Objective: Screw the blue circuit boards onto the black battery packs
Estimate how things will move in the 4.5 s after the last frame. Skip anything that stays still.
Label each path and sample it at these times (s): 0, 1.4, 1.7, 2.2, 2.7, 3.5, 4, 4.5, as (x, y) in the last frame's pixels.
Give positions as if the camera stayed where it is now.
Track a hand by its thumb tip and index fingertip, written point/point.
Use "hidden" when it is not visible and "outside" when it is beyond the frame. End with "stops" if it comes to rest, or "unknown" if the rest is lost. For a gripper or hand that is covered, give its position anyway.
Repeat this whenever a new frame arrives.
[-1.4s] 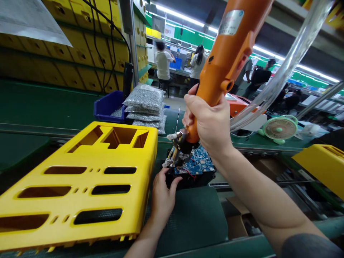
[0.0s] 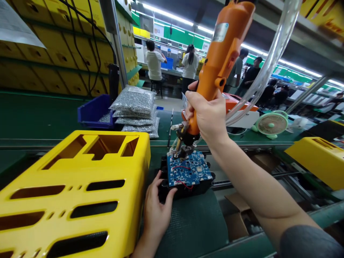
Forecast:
orange electric screwdriver: (213, 72) (211, 56) (207, 68) (202, 74) (204, 51) (184, 72) (236, 42) (228, 71)
right hand: (187, 91)/(194, 89) (188, 69)/(194, 70) (183, 81)/(189, 79) (179, 90)/(187, 89) (181, 61)/(188, 58) (163, 88)/(171, 86) (210, 62)/(217, 58) (206, 85)/(211, 80)

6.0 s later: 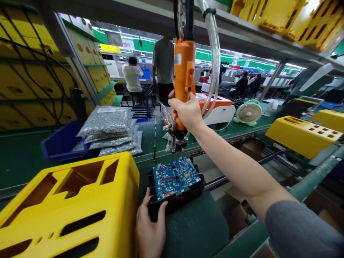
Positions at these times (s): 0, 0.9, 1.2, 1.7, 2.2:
orange electric screwdriver: (184, 86) (193, 89) (193, 90) (202, 60) (197, 84)
right hand: (169, 98)/(175, 95) (175, 106)/(180, 101) (175, 109)/(181, 106) (185, 78)/(190, 75) (183, 98)/(186, 94)

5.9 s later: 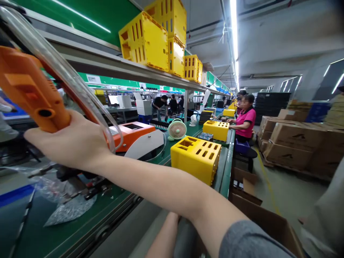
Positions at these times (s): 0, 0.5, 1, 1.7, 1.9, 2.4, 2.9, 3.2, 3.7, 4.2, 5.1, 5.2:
orange electric screwdriver: (43, 104) (20, 127) outside outside outside (65, 152) (49, 173) (54, 169) outside hidden hidden hidden

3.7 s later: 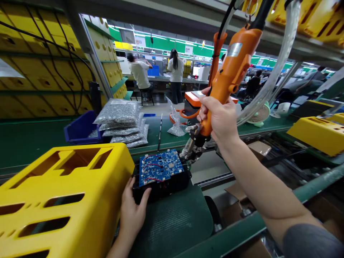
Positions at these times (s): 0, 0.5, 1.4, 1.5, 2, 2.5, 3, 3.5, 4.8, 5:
orange electric screwdriver: (223, 85) (214, 86) (223, 77) (226, 67) (216, 84) (214, 89) (221, 66) (199, 85) (194, 79) (206, 66)
black battery pack with blue circuit board: (161, 173) (166, 172) (173, 169) (174, 169) (179, 168) (180, 168) (182, 167) stops
left hand: (149, 188)/(135, 177) (153, 187)/(140, 176) (161, 184)/(149, 173) (163, 183)/(150, 172) (169, 182)/(156, 171) (170, 181)/(157, 171) (172, 181)/(159, 170) stops
right hand: (203, 97)/(206, 94) (193, 100)/(199, 97) (201, 90)/(207, 89) (202, 83)/(208, 83) (197, 98)/(202, 95) (195, 103)/(201, 102) (200, 81)/(206, 81) (179, 97)/(185, 96) (177, 94)/(184, 92) (187, 76)/(193, 76)

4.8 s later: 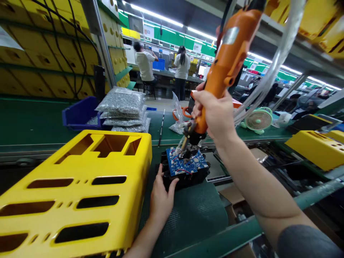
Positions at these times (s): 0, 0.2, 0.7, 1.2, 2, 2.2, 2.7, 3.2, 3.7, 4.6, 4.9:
orange electric screwdriver: (220, 75) (240, 61) (213, 81) (204, 81) (238, 76) (234, 79) (231, 81) (224, 83) (238, 71) (229, 80) (225, 83)
right hand: (198, 89)/(205, 88) (215, 70)/(222, 71) (189, 93)/(195, 93) (178, 102)/(186, 101) (216, 87)/(221, 86) (213, 89)/(218, 88) (210, 92)/(215, 90) (205, 95)/(209, 93) (219, 81)/(224, 80) (211, 91)/(216, 90) (209, 93)/(214, 92)

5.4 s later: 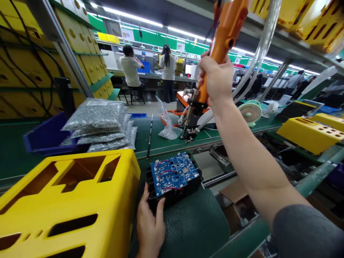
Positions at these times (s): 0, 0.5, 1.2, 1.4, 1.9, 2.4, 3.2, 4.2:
orange electric screwdriver: (218, 54) (201, 79) (198, 83) (194, 83) (204, 59) (190, 86) (194, 60) (179, 85)
right hand: (197, 66)/(204, 64) (183, 95)/(188, 91) (181, 98)/(187, 95) (179, 101)/(185, 97) (183, 72)/(190, 72) (169, 101)/(176, 98) (173, 83)/(181, 80) (162, 99)/(170, 96)

